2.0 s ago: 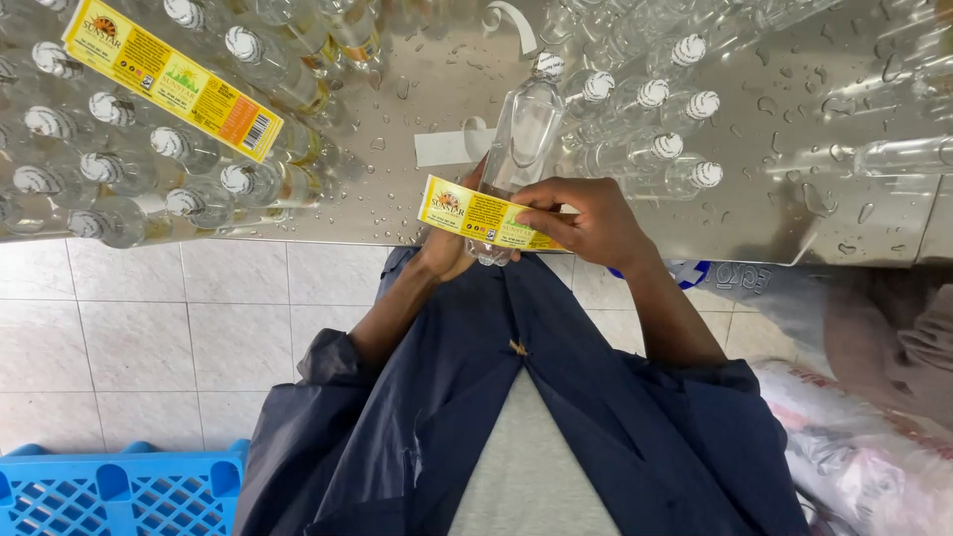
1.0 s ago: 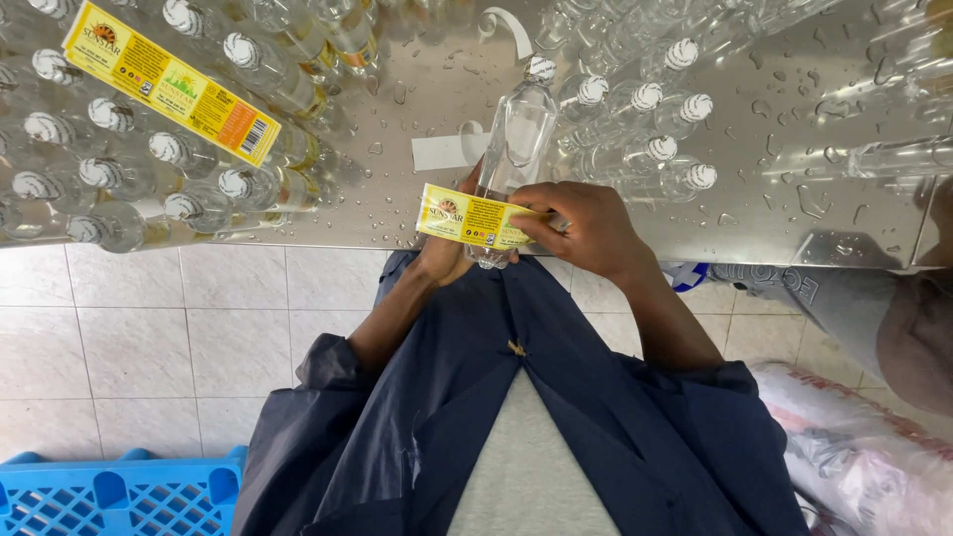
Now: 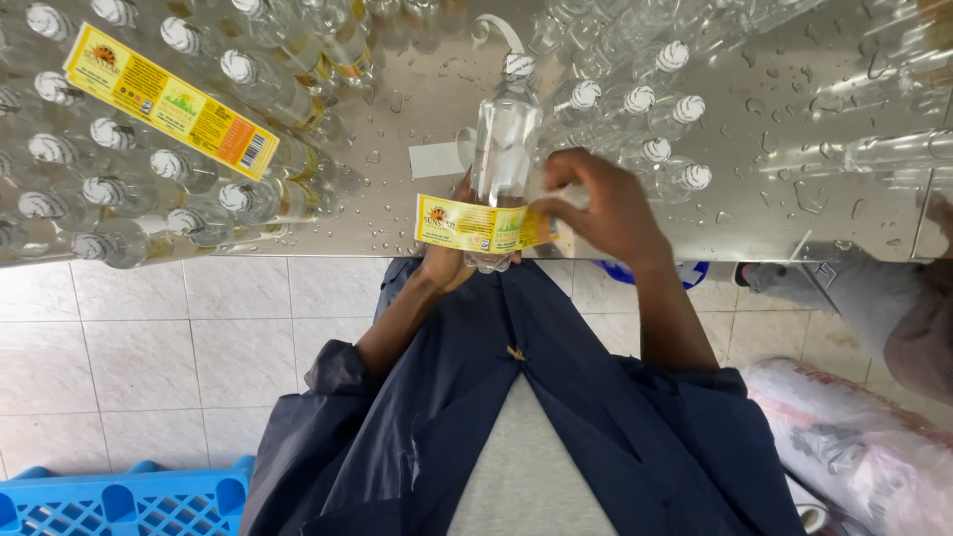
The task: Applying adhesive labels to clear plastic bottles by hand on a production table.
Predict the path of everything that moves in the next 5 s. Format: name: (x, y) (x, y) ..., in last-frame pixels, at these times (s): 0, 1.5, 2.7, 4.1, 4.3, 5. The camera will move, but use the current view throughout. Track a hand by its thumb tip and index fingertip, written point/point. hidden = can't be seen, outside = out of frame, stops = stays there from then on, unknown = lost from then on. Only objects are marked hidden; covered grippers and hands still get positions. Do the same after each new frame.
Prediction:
clear plastic bottle with white cap: (505, 164) (477, 174) (473, 198) (472, 196) (468, 199) (404, 262)
yellow printed label: (482, 228) (531, 203) (520, 227) (520, 226) (511, 234) (446, 263)
left hand: (451, 244)/(486, 164) (467, 117)/(435, 102) (431, 164)/(415, 133) (438, 181)/(419, 145) (427, 168)/(418, 137) (405, 248)/(371, 215)
right hand: (530, 211)/(547, 169) (501, 240)/(599, 157) (492, 274)/(522, 188) (504, 246)/(504, 186) (515, 269)/(506, 194) (447, 288)/(438, 221)

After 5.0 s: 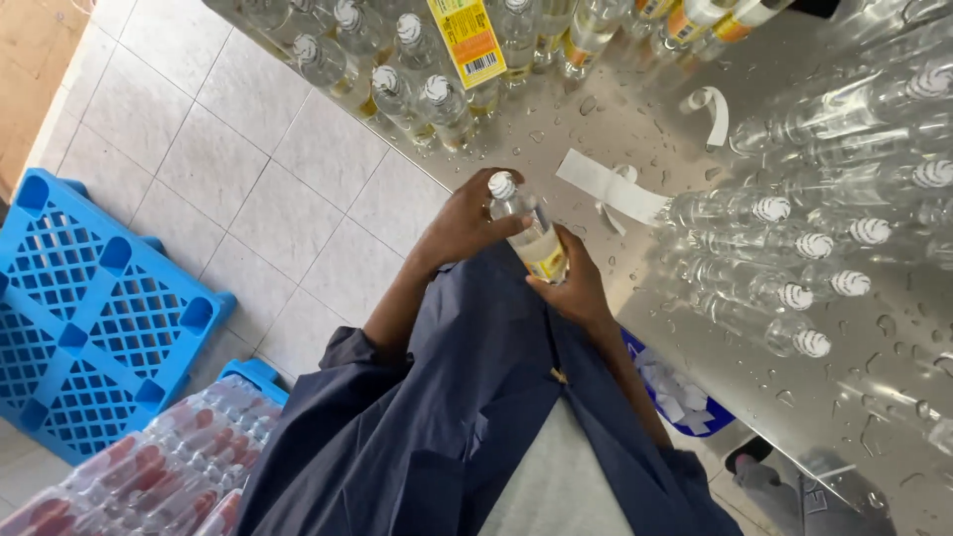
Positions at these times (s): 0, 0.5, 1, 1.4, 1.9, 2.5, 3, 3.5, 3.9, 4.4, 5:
clear plastic bottle with white cap: (529, 232) (430, 162) (435, 153) (413, 139) (409, 108) (393, 83) stops
clear plastic bottle with white cap: (448, 115) (448, 115) (448, 115) (448, 115) (448, 115) (448, 115) (448, 115) (442, 105) (435, 112) (375, 130) (378, 126)
left hand: (529, 223)/(520, 178) (450, 199)/(405, 125) (419, 121)/(373, 95) (394, 117)/(362, 122) (385, 129)/(308, 105) (335, 104)/(290, 83) (343, 139)/(323, 132) (444, 155)/(420, 112) (411, 160)/(393, 134) (388, 166)/(355, 131) (389, 148)/(340, 117)
right hand: (524, 280)/(557, 223) (434, 187)/(458, 146) (426, 179)/(466, 139) (409, 165)/(452, 137) (411, 143)/(425, 160) (392, 138)/(392, 132) (417, 163)/(429, 139) (448, 138)/(469, 111) (426, 142)/(461, 104) (387, 155)/(414, 131) (389, 152)/(413, 138)

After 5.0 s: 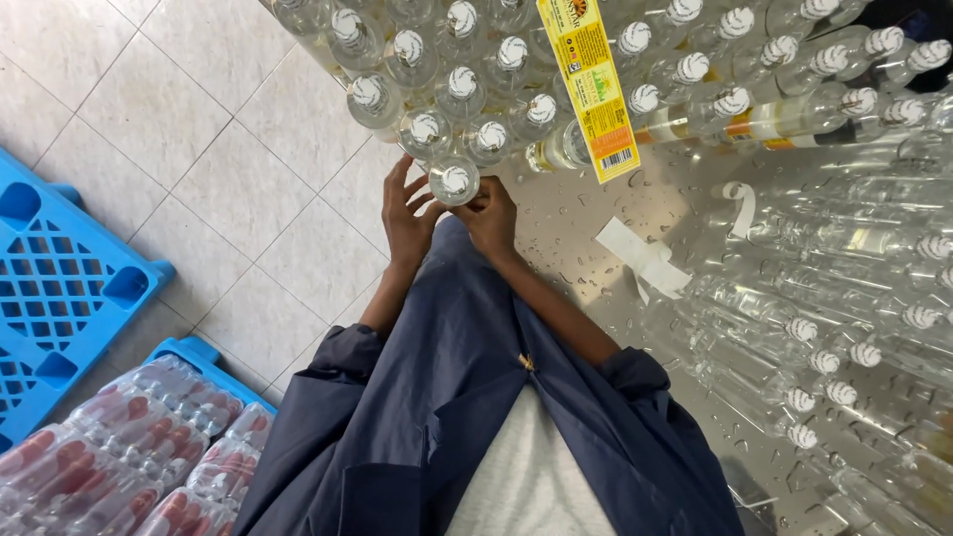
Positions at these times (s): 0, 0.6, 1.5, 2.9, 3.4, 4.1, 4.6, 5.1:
yellow printed label: hidden hidden hidden (718, 371) (769, 388) (705, 390) (703, 353) (672, 284)
left hand: (452, 198)/(404, 157) (461, 194)/(399, 149) (446, 201)/(417, 187) (766, 369)/(772, 335) (725, 367)/(726, 370) (704, 414)/(710, 399) (699, 354)/(702, 336) (677, 239)/(683, 225)
right hand: (446, 198)/(472, 185) (447, 196)/(472, 178) (631, 196)/(599, 186) (707, 383)/(716, 391) (761, 431)/(806, 440) (708, 430)/(739, 423) (717, 401)/(733, 393) (747, 401)/(747, 393)

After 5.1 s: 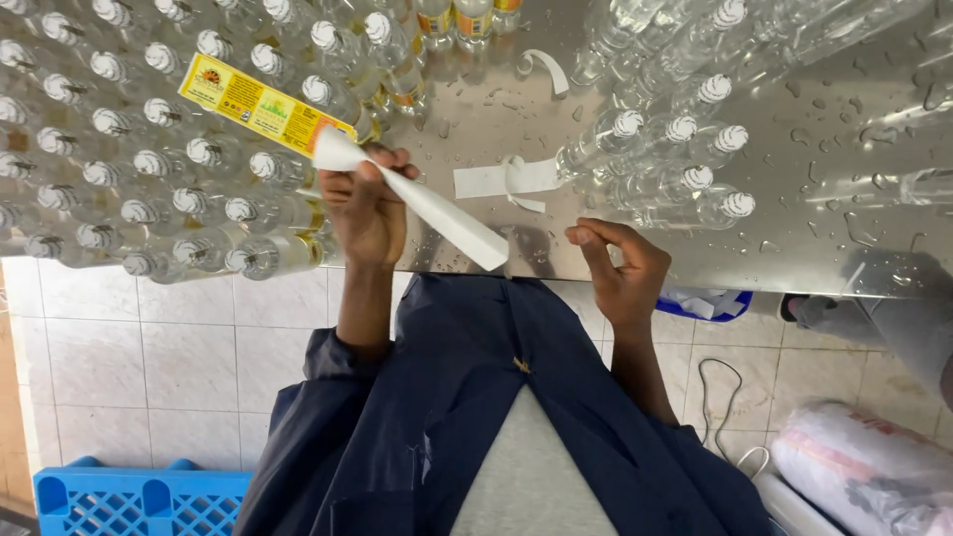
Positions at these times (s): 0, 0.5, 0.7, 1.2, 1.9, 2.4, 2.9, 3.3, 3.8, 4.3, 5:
yellow printed label: (412, 197) (492, 223) (517, 200) (538, 225) (545, 210) (515, 217) (503, 220) (488, 220) (488, 232) (486, 249) (452, 254)
left hand: (366, 165)/(364, 151) (358, 160)/(353, 148) (526, 256)/(504, 167) (321, 127)/(326, 109) (548, 229)/(538, 203) (521, 226)/(514, 212) (531, 245)/(523, 223) (520, 249)/(515, 228) (515, 239)/(491, 203) (495, 251)/(485, 258) (420, 267)/(429, 266)
right hand: (580, 228)/(578, 220) (534, 249)/(534, 240) (546, 238)/(547, 235) (561, 250)/(565, 244) (559, 242)/(575, 222) (539, 254)/(545, 236) (549, 243)/(537, 233) (530, 257)/(533, 238) (535, 226)/(525, 223) (530, 216)/(526, 219) (586, 176)/(586, 175)

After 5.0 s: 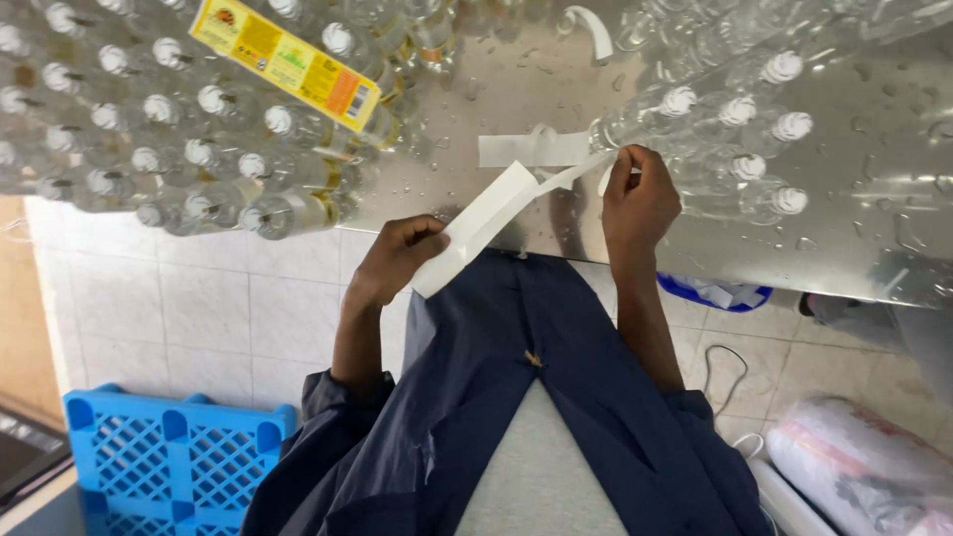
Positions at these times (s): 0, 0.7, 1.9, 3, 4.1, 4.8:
yellow printed label: (475, 228) (509, 143) (596, 255) (662, 223) (664, 306) (620, 283)
white backing paper strip: (573, 173) (585, 151) stops
white backing paper strip: hidden (517, 143) (488, 150) hidden hidden hidden
clear plastic bottle with white cap: (744, 199) (744, 199) (744, 199) (744, 199) (744, 199) (563, 214)
left hand: (441, 239)/(450, 238) (491, 179)/(461, 152) (411, 70)/(418, 75) (608, 260)/(629, 232) (610, 278)/(619, 271) (555, 266)/(558, 259)
right hand: (627, 154)/(625, 152) (505, 225)/(505, 230) (645, 303)/(646, 310) (802, 241)/(800, 222) (720, 254)/(776, 228) (554, 247)/(565, 216)

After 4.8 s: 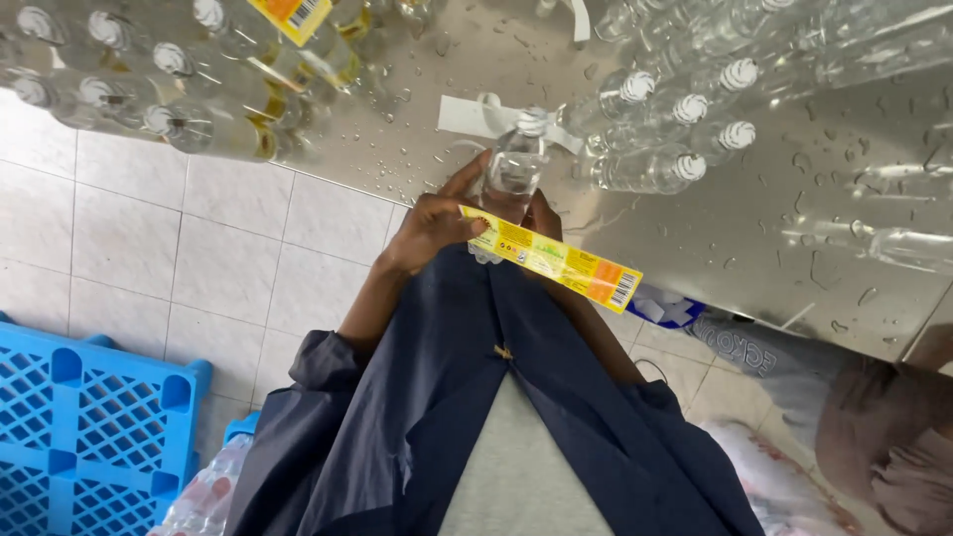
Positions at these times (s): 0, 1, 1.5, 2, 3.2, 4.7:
yellow printed label: (551, 258) (618, 229) (469, 239) stops
clear plastic bottle with white cap: (508, 182) (465, 182) (481, 183) (476, 175) (472, 166) (483, 172)
left hand: (489, 230)/(493, 224) (443, 208)/(472, 161) (451, 190)/(481, 159) (441, 191)/(481, 159) (432, 182)/(480, 148) (444, 178)/(479, 152)
right hand: (495, 218)/(513, 189) (681, 259)/(681, 262) (528, 242)/(529, 242) (517, 241)/(522, 241) (522, 243)/(529, 243) (502, 249)/(529, 245)

